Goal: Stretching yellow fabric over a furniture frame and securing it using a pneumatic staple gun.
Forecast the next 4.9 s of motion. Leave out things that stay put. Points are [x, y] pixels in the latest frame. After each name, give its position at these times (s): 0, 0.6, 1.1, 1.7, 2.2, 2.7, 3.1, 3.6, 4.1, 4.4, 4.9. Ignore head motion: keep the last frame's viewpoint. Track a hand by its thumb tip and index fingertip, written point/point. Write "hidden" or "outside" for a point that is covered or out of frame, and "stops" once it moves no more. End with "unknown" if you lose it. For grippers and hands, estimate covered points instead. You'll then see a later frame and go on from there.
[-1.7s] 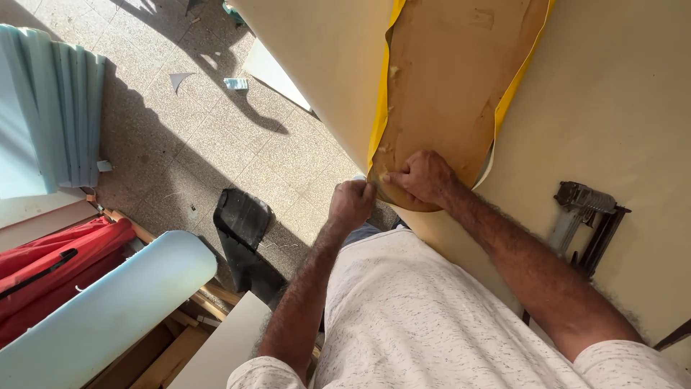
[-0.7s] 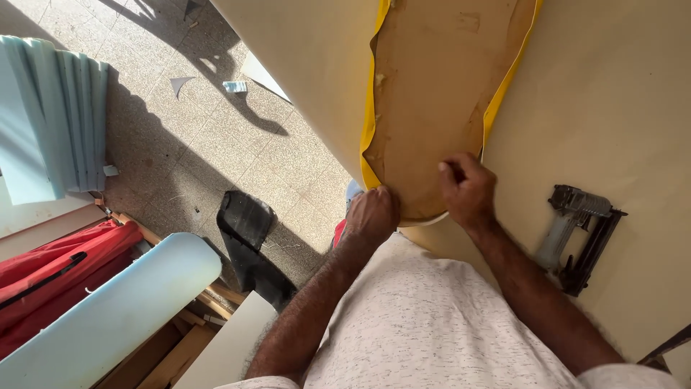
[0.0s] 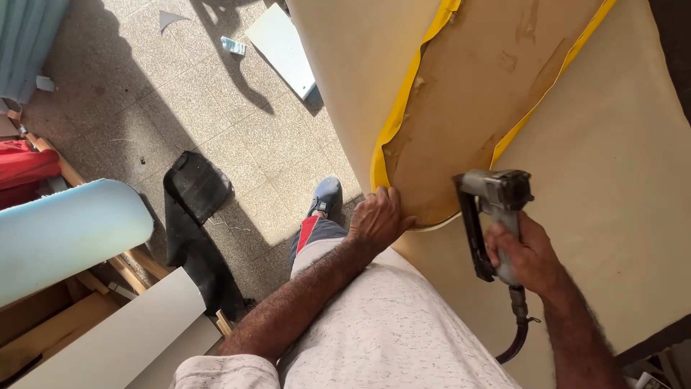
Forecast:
wooden panel covered in yellow fabric: [480, 92] [493, 77] [478, 108] [465, 116] [458, 117] [461, 111] [458, 115] [461, 114] [465, 118] [469, 116] [469, 121]
gray pneumatic staple gun: [494, 214] [410, 186] [527, 259] [529, 273] [529, 273] [502, 278] [420, 257] [524, 276] [553, 298] stops
left hand: [419, 218]/[391, 206] [421, 222]/[393, 202] [397, 212]/[387, 208] [396, 221]/[393, 218] [401, 202]/[400, 201] [408, 200]/[402, 202] [406, 200]/[399, 202] [404, 200]/[399, 202] [438, 231]/[431, 226] [441, 223]/[431, 222] [444, 209]/[432, 217]
right hand: [495, 230]/[498, 235] [405, 194]/[429, 200] [505, 268]/[537, 260] [396, 225]/[410, 226] [430, 206]/[431, 209] [480, 288]/[486, 287] [397, 269]/[405, 273] [487, 285]/[517, 274] [436, 226]/[446, 221] [436, 223]/[444, 218] [494, 234]/[504, 228]

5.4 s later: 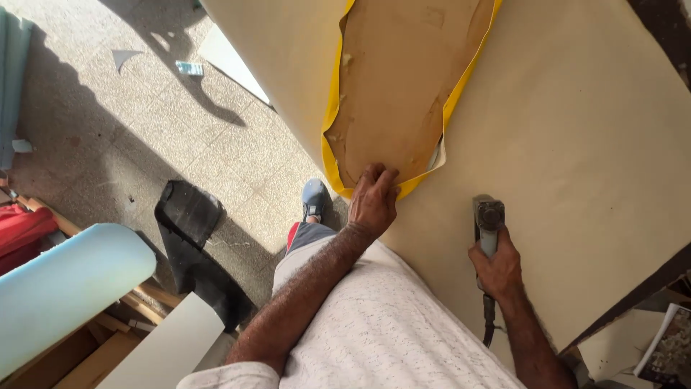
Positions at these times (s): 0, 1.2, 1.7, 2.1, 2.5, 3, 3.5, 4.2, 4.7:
wooden panel covered in yellow fabric: [402, 84] [404, 72] [402, 64] [399, 60] [400, 77] [399, 74] [404, 74] [422, 23] [443, 9]
gray pneumatic staple gun: [488, 229] [507, 237] [507, 237] [507, 237] [508, 228] [471, 181] [503, 186] [543, 240] [543, 240]
left hand: [397, 184]/[396, 172] [431, 181]/[419, 171] [429, 170]/[418, 176] [422, 164]/[416, 170] [423, 167]/[405, 125] [422, 172]/[404, 124] [421, 172]/[403, 127] [358, 135]/[318, 104] [387, 68]/[371, 37]
right hand: [477, 244]/[488, 232] [449, 153]/[466, 169] [424, 152]/[436, 166] [419, 150]/[425, 160] [472, 240]/[518, 220] [469, 191]/[480, 198] [500, 207]/[514, 190] [437, 148]/[440, 137] [408, 160]/[436, 163]

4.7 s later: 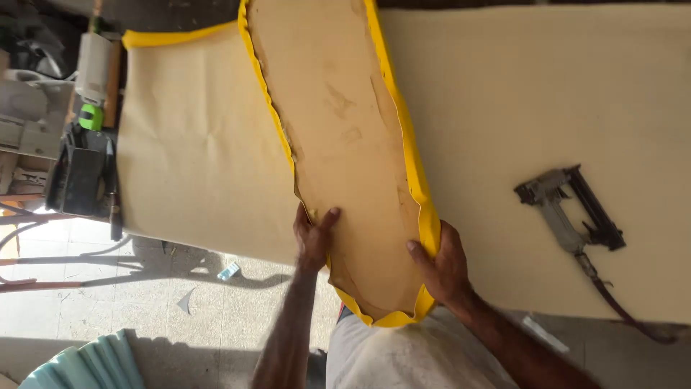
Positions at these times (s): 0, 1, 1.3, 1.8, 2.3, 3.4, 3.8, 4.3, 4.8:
wooden panel covered in yellow fabric: [345, 140] [435, 100] [432, 90] [439, 90] [442, 97] [409, 109] stops
gray pneumatic staple gun: [567, 207] [567, 207] [567, 207] [567, 207] [567, 207] [460, 186] [429, 204] [423, 227] [479, 229]
left hand: [343, 205]/[318, 190] [415, 179]/[403, 176] [413, 165]/[402, 170] [416, 159]/[401, 163] [414, 170]/[400, 98] [409, 172]/[393, 98] [407, 172]/[392, 99] [407, 173]/[390, 101] [344, 205]/[342, 196]
right hand: [410, 242]/[432, 221] [425, 176]/[424, 163] [422, 169]/[427, 161] [419, 161]/[429, 155] [512, 172]/[521, 157] [460, 207]/[464, 210] [427, 222]/[435, 225] [416, 247]/[419, 248] [372, 204]/[362, 191]

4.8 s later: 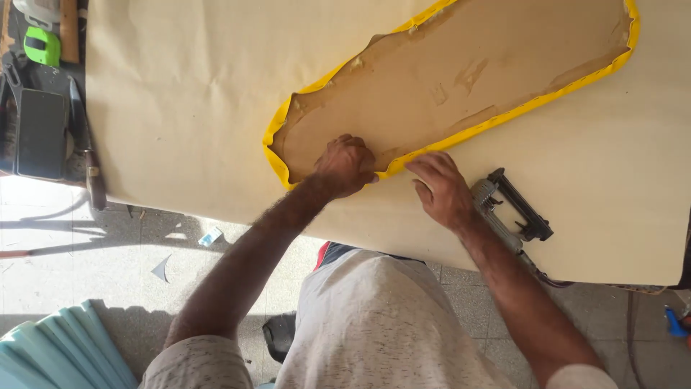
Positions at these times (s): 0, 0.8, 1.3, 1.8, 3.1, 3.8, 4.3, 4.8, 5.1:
wooden panel covered in yellow fabric: [459, 76] [458, 74] [467, 74] [439, 76] [446, 84] [425, 96] [404, 103] [398, 103] [399, 98]
gray pneumatic staple gun: [505, 207] [505, 207] [476, 200] [418, 200] [454, 214] [451, 206] [440, 216] [369, 227] [363, 227]
left hand: [377, 177]/[373, 168] [370, 169]/[356, 139] [373, 174]/[351, 101] [370, 175]/[346, 102] [321, 216]/[324, 161] [335, 198]/[333, 144] [331, 186]/[333, 145] [328, 178]/[333, 146] [327, 175]/[333, 145]
right hand: [413, 179]/[404, 165] [402, 168]/[400, 148] [478, 231]/[485, 200] [415, 226]/[415, 225] [411, 210]/[424, 186] [321, 184]/[330, 185] [437, 237]/[450, 204] [362, 254]/[369, 244] [361, 251]/[369, 249]

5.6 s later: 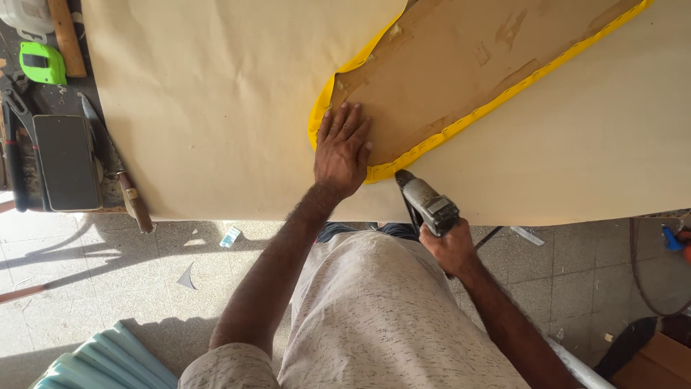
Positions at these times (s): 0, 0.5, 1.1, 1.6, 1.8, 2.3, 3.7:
wooden panel covered in yellow fabric: [459, 63] [500, 43] [469, 58] [483, 55] [485, 53] [485, 49] [488, 59]
gray pneumatic staple gun: [429, 205] [574, 155] [591, 149] [591, 149] [591, 149] [591, 149] [540, 175]
left hand: [371, 141]/[371, 119] [347, 111]/[307, 94] [415, 168]/[377, 163] [495, 187]/[504, 120] [512, 173]/[517, 104] [508, 159]/[517, 113] [506, 154]/[516, 117]
right hand: [428, 229]/[421, 228] [533, 167]/[557, 139] [503, 76]/[523, 47] [496, 164]/[496, 151] [493, 161]/[501, 155] [494, 146]/[502, 150] [541, 194]/[557, 200]

